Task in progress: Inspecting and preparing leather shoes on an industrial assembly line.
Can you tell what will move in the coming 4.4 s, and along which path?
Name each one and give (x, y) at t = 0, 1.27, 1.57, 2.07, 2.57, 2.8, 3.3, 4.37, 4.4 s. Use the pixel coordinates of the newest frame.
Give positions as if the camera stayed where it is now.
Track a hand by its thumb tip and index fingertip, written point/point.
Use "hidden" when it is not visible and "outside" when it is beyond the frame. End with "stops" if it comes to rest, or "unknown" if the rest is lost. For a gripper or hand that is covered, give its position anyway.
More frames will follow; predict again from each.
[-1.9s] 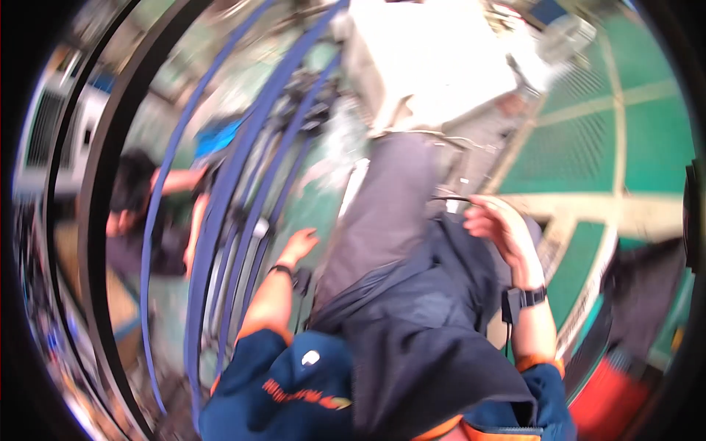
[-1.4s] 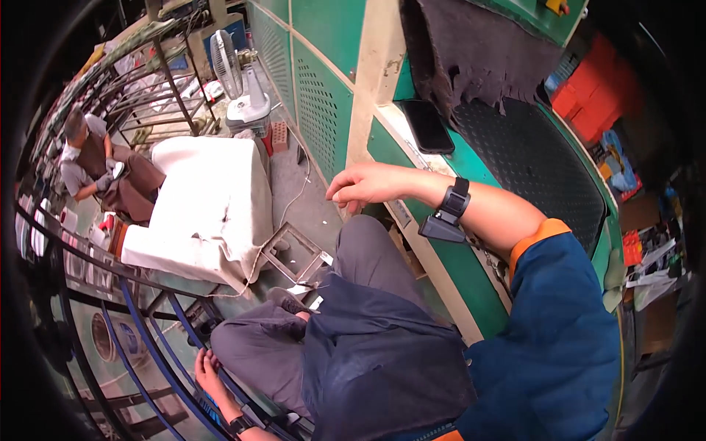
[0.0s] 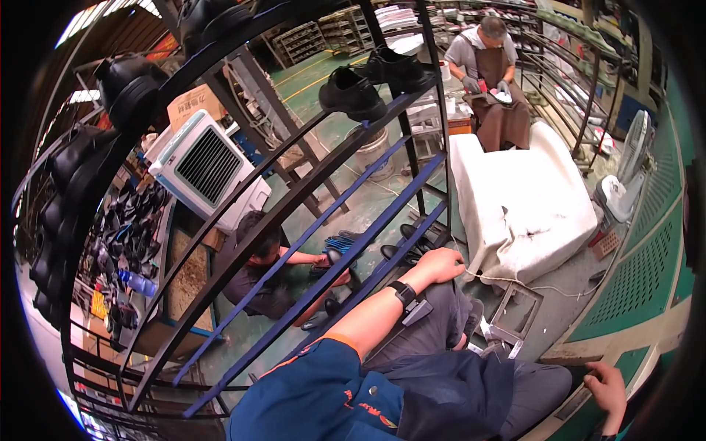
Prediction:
left hand: (462, 269)/(460, 262) (461, 266)/(461, 261) (462, 264)/(461, 258) (445, 255)/(447, 251) (440, 248)/(441, 246) (441, 252)/(442, 249) (445, 256)/(446, 253) (449, 261)/(448, 256) (449, 261)/(448, 256)
right hand: (590, 382)/(591, 369) (594, 380)/(595, 368) (595, 378)/(595, 366) (578, 375)/(582, 362) (574, 375)/(578, 361) (574, 378)/(578, 365) (577, 381)/(580, 367) (581, 383)/(585, 368) (581, 383)/(585, 368)

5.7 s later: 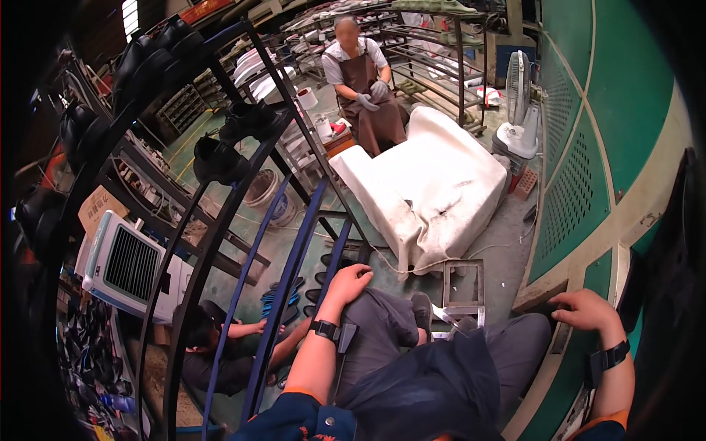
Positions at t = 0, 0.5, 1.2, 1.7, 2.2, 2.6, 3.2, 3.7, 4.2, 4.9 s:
black leather shoe: (219, 161) (219, 161) (222, 159) (233, 143) (245, 144) stops
left hand: (370, 275)/(369, 269) (370, 274)/(368, 268) (226, 159)/(210, 150) (252, 148)/(224, 137) (374, 293)/(375, 287) (376, 284)/(373, 277) (391, 285)/(386, 279) (401, 281)/(394, 273) (402, 280)/(393, 272) (447, 317)/(456, 312)
right hand: (556, 318)/(555, 303) (557, 317)/(555, 303) (557, 317)/(554, 302) (555, 318)/(553, 302) (563, 304)/(559, 288) unknown

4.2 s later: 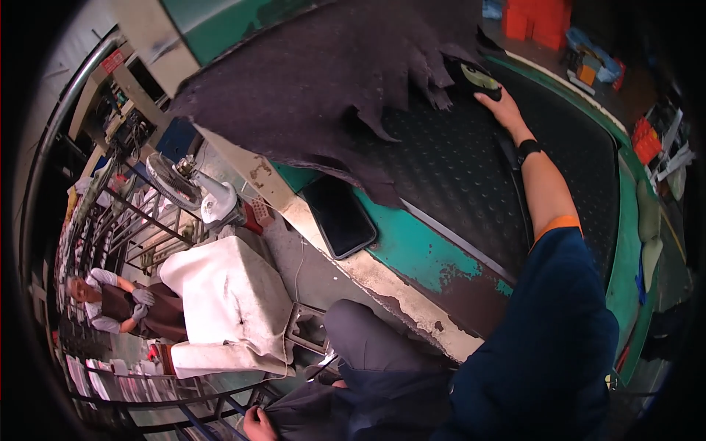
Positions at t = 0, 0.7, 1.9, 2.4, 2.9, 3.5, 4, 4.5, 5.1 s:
black leather lace-up shoe: (472, 86) (513, 126) (351, 386) (348, 387) (353, 384) (341, 396) (331, 403) (332, 410) (325, 418)
pale green shoe last: (480, 78) hidden (291, 383) (283, 393) (292, 388) hidden hidden hidden hidden
left hand: (261, 410)/(257, 409) (289, 405)/(288, 395) (326, 408)/(320, 388) (320, 402)/(314, 391) (327, 403)/(330, 396) (320, 408)/(334, 394) (279, 374)/(282, 369) (285, 373)/(297, 363) (283, 389)/(299, 372)
right hand: (477, 94)/(486, 83) (549, 126)/(541, 127) (314, 318)/(305, 333) (311, 334)/(302, 339) (313, 319)/(302, 341) (315, 335)/(309, 340) (294, 370)/(290, 376) (296, 382)/(294, 385) (300, 395)/(296, 396)

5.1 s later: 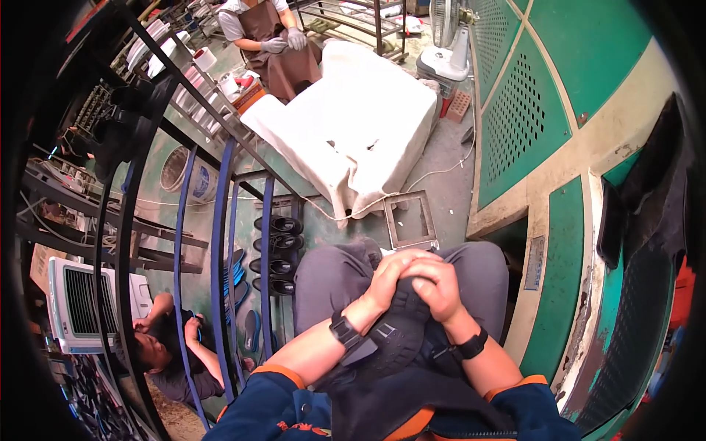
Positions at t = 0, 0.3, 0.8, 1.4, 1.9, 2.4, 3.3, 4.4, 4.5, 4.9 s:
black leather lace-up shoe: (402, 320) (417, 282) (423, 270) (411, 301) (269, 246) (366, 252) (390, 212) (268, 320) stops
pale green shoe last: hidden hidden hidden hidden (355, 171) (312, 157) hidden hidden hidden hidden
left hand: (408, 255)/(432, 257) (385, 249)/(423, 243) (374, 278)/(415, 270) (383, 345)/(387, 297) (273, 371)/(256, 276) (300, 313)/(315, 286) (377, 342)/(367, 311) (309, 318)/(306, 319) (325, 318)/(324, 317) (314, 313)/(313, 308)
right hand: (416, 279)/(404, 273) (452, 215)/(431, 217) (457, 225)/(446, 215) (432, 233)/(418, 228) (399, 192)/(372, 189) (391, 257)/(347, 273) (425, 232)/(378, 231) (441, 248)/(427, 253) (427, 245)/(415, 250) (397, 223)/(396, 221)

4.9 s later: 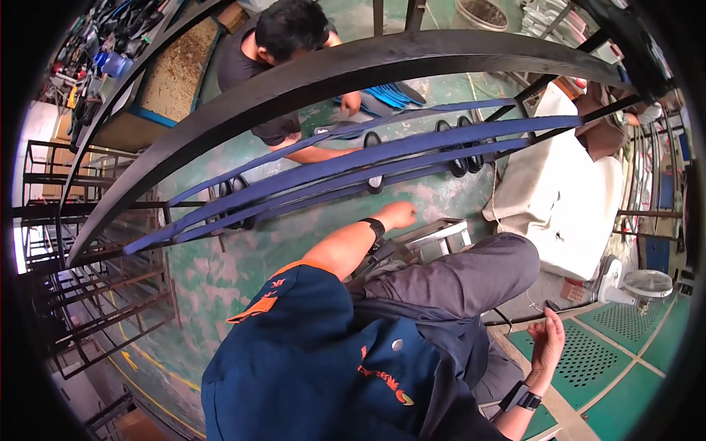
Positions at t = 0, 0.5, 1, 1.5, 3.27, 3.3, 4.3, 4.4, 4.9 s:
black leather lace-up shoe: hidden hidden hidden outside (485, 385) (485, 384) (483, 366) (473, 354) (477, 329)
pale green shoe last: hidden hidden hidden hidden (530, 380) (531, 379) (529, 361) hidden hidden
left hand: (414, 220)/(413, 214) (541, 246)/(542, 245) (538, 264)/(541, 259) (538, 288)/(542, 279) (500, 381)/(518, 361) (500, 376)/(516, 360) (497, 338)/(494, 339) (486, 329)/(480, 332) (518, 308)/(521, 291)
right hand: (552, 317)/(547, 310) outside/(557, 437) outside outside (536, 385)/(540, 368) (535, 385)/(539, 368) (528, 390)/(535, 365) (523, 375)/(526, 359) (526, 331)/(525, 321)

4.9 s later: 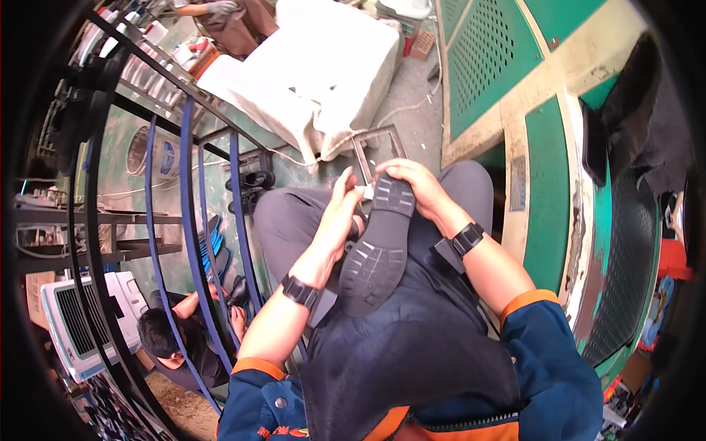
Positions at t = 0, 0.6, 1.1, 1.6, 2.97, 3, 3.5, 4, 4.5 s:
black leather lace-up shoe: (377, 245) (392, 248) (392, 248) (395, 235) (390, 242) (386, 248) (221, 222) (316, 206) (287, 222)
pale green shoe last: hidden hidden hidden hidden hidden hidden (291, 35) (262, 98) (262, 98)
left hand: (359, 191)/(352, 174) (391, 167)/(408, 173) (395, 183)/(413, 182) (384, 163)/(408, 159) (356, 297)/(364, 227) (336, 306)/(342, 226) (253, 305)/(191, 239) (333, 303)/(315, 270) (335, 290)/(330, 276)
right hand: (396, 171)/(384, 172) (401, 180)/(384, 186) (401, 198)/(385, 192) (423, 153)/(400, 166) (412, 170)/(399, 169) (414, 173)/(399, 175) (339, 95)/(320, 105) (345, 190)/(318, 178) (317, 202)/(298, 183)

